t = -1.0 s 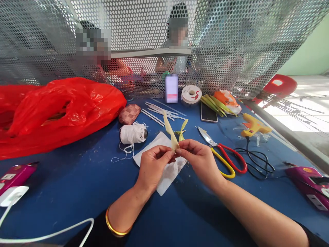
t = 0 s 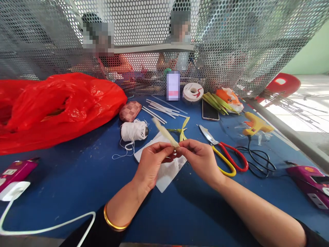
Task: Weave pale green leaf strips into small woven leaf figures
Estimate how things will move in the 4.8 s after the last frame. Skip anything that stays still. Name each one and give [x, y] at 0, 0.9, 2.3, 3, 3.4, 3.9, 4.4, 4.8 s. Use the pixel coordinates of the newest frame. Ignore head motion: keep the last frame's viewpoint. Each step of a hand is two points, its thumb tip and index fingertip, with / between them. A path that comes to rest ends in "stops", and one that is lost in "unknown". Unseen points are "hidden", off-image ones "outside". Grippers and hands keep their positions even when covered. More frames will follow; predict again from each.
pale green leaf strip: [167, 134] [161, 140] [166, 138] [167, 140] [167, 140] [176, 149] [185, 152] [168, 140]
left hand: [176, 146]/[174, 147] [173, 148]/[173, 148] [174, 148]/[173, 148] [177, 148]/[177, 151] [179, 150]/[178, 153] [179, 164]/[181, 169] [182, 166]/[181, 168] [176, 150]/[174, 153]
right hand: [177, 147]/[176, 150] [175, 151]/[173, 150] [175, 150]/[176, 148] [178, 146]/[180, 153] [177, 146]/[180, 151] [179, 147]/[177, 145] [190, 134]/[188, 141] [176, 147]/[176, 142]

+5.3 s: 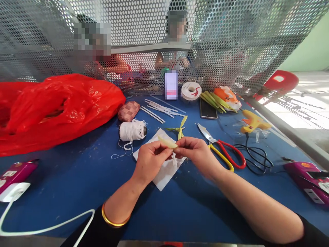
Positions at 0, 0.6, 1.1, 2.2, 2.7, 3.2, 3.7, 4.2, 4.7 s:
pale green leaf strip: [169, 143] [167, 151] [176, 147] [165, 140] [176, 149] [172, 146] [176, 149] [170, 153] [173, 150]
left hand: [175, 149]/[175, 152] [173, 148]/[172, 149] [173, 148]/[173, 149] [172, 145]/[172, 146] [178, 148]/[178, 146] [177, 146]/[178, 146] [175, 150]/[178, 150] [172, 145]/[175, 148] [176, 147]/[176, 148]
right hand: [173, 150]/[174, 150] [175, 147]/[174, 149] [176, 145]/[174, 150] [175, 149]/[175, 152] [176, 146]/[179, 142] [176, 145]/[175, 145] [178, 146]/[171, 148] [178, 149]/[167, 151] [178, 147]/[175, 142]

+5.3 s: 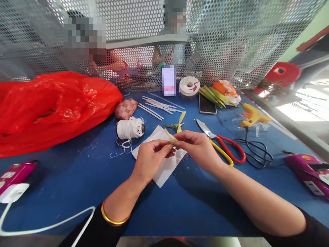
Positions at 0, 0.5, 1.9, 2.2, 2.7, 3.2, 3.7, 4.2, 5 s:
pale green leaf strip: [172, 138] [172, 144] [172, 141] [172, 146] [165, 148] [172, 145] stops
left hand: [175, 145]/[176, 144] [174, 147]/[176, 146] [176, 144]/[174, 145] [176, 144]/[172, 145] [170, 143]/[166, 144] [175, 143]/[173, 145] stops
right hand: [174, 142]/[172, 140] [176, 143]/[172, 144] [174, 142]/[174, 144] [175, 143]/[170, 145] [173, 146]/[167, 146] [176, 142]/[171, 144] [175, 142]/[169, 145] stops

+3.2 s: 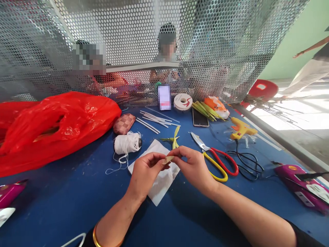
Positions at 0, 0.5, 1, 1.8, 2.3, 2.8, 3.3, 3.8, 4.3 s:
pale green leaf strip: [168, 159] [166, 160] [166, 161] [166, 160] [162, 162] [165, 161] [169, 159] [166, 160] hidden
left hand: [170, 158]/[169, 159] [170, 157]/[168, 160] [169, 158]/[168, 160] [169, 157]/[167, 158] [165, 159]/[161, 156] [168, 158]/[167, 158] [171, 160]/[169, 161] [168, 160]/[168, 161] [167, 162]/[165, 165]
right hand: [172, 156]/[168, 159] [171, 156]/[165, 159] [170, 156]/[163, 159] [169, 155]/[163, 158] [166, 159]/[160, 162] [170, 158]/[165, 160] [169, 157]/[167, 160] [170, 159]/[164, 160] [171, 162]/[164, 163]

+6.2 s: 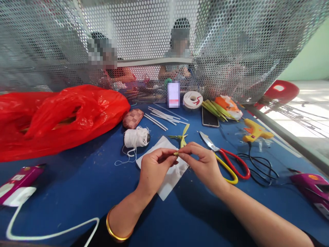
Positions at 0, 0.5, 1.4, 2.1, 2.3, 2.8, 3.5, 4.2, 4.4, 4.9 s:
pale green leaf strip: [176, 154] [175, 154] [176, 158] [197, 134] [199, 131] [191, 141] stops
woven green leaf figure: [182, 137] [182, 137] [182, 137] [183, 138] [185, 135] [188, 145] [186, 144] [185, 145] [184, 145] [188, 146]
left hand: [179, 156]/[178, 153] [178, 155]/[176, 155] [177, 156]/[178, 160] [177, 141]/[181, 137] [182, 139]/[184, 138] [193, 154]/[191, 146] [190, 145]/[194, 142] [187, 144]/[182, 137] [188, 145]/[184, 136] [190, 146]/[180, 137]
right hand: [180, 154]/[177, 157] [180, 154]/[175, 157] [179, 157]/[178, 159] [197, 135]/[200, 136] [201, 132]/[203, 132] [194, 141]/[194, 143] [192, 143]/[192, 144] [195, 141]/[195, 142] [195, 141]/[195, 142] [193, 142]/[193, 146]

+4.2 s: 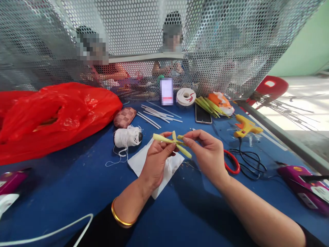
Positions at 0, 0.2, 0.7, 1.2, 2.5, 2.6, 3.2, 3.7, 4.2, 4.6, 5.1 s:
pale green leaf strip: [180, 137] [180, 138] [180, 139] [181, 137] [183, 137] [183, 136] [183, 134] [183, 136] [189, 139] [191, 138] [193, 140]
woven green leaf figure: [174, 143] [174, 143] [178, 144] [177, 145] [177, 142] [177, 142] [176, 143] [176, 144] [180, 147] stops
left hand: [176, 141]/[172, 135] [178, 143]/[174, 134] [179, 144]/[171, 135] [182, 149]/[178, 140] [180, 146]/[173, 136] [180, 146]/[173, 136] [179, 145]/[176, 142] [179, 145]/[175, 145] [184, 150]/[176, 142] [188, 150]/[185, 149] [184, 147]/[180, 152]
right hand: [184, 139]/[184, 140] [185, 138]/[185, 140] [183, 140]/[183, 144] [181, 143]/[180, 146] [182, 145]/[178, 148] [182, 145]/[178, 148] [182, 144]/[179, 147] [178, 145]/[179, 144] [177, 146]/[181, 151] [180, 142]/[184, 148] [180, 143]/[184, 150]

